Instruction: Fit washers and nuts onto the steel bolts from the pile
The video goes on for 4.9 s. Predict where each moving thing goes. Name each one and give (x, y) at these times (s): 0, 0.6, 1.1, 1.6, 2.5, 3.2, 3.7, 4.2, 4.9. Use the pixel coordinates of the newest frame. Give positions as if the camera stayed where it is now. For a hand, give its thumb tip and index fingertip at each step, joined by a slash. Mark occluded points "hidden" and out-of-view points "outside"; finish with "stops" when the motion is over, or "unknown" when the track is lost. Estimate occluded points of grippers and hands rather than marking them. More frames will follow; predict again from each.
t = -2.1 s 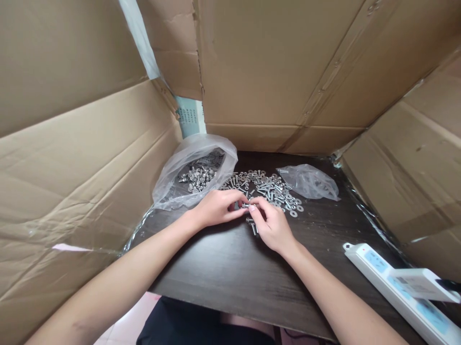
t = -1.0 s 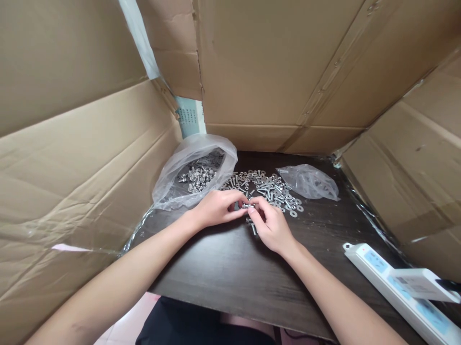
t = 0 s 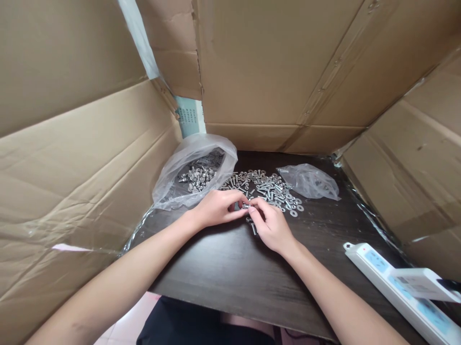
right hand: (250, 207)/(246, 210) (250, 206)/(246, 213) (248, 209)/(246, 210) (250, 207)/(247, 213) (248, 208)/(246, 212) (249, 207)/(247, 213) (250, 206)/(247, 214) (248, 208)/(247, 214) (249, 206)/(252, 219)

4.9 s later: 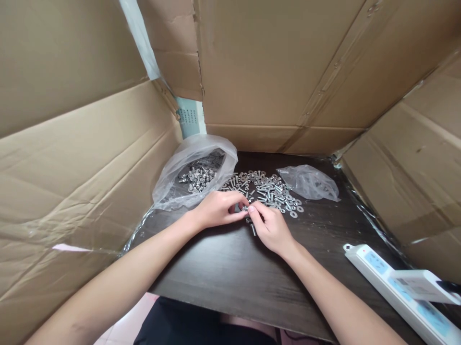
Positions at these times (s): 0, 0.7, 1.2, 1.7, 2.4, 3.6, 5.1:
right hand: (250, 207)/(252, 220) (249, 209)/(247, 214) (250, 207)/(248, 217) (249, 208)/(246, 213) (250, 205)/(254, 220) (250, 209)/(248, 212) (251, 208)/(248, 209)

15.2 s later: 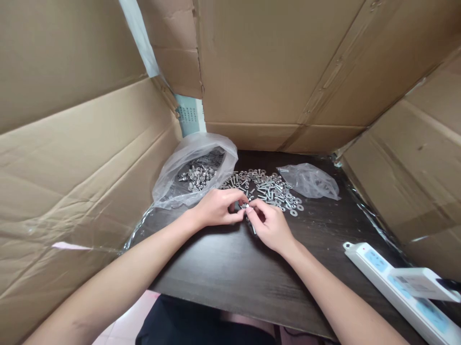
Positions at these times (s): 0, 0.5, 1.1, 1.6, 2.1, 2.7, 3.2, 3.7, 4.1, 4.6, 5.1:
left hand: (243, 211)/(246, 205) (243, 210)/(247, 205) (244, 210)/(247, 205) (244, 210)/(248, 205) (243, 210)/(247, 204) (243, 210)/(248, 204) (244, 211)/(245, 206) (244, 213)/(243, 209) (245, 209)/(245, 205) (243, 208)/(241, 210) (242, 209)/(239, 213)

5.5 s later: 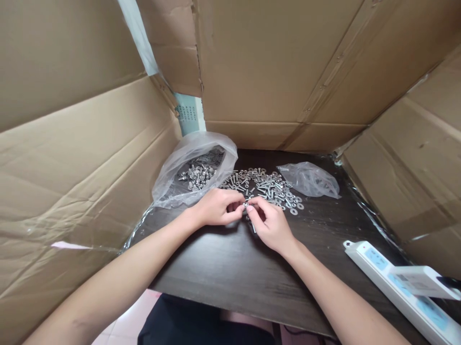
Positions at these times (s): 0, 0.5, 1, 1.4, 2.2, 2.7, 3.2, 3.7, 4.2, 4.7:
left hand: (242, 209)/(240, 211) (242, 209)/(240, 212) (243, 210)/(241, 212) (242, 210)/(244, 208) (244, 209)/(245, 207) (244, 211)/(247, 206) (247, 212)/(248, 207) (247, 210)/(244, 204) (246, 208)/(248, 203) (247, 212)/(245, 207)
right hand: (248, 207)/(247, 210) (249, 207)/(247, 212) (249, 206)/(247, 212) (251, 204)/(251, 216) (250, 205)/(249, 211) (251, 204)/(255, 218) (251, 205)/(252, 218) (252, 207)/(248, 206) (249, 206)/(244, 207) (250, 205)/(253, 219)

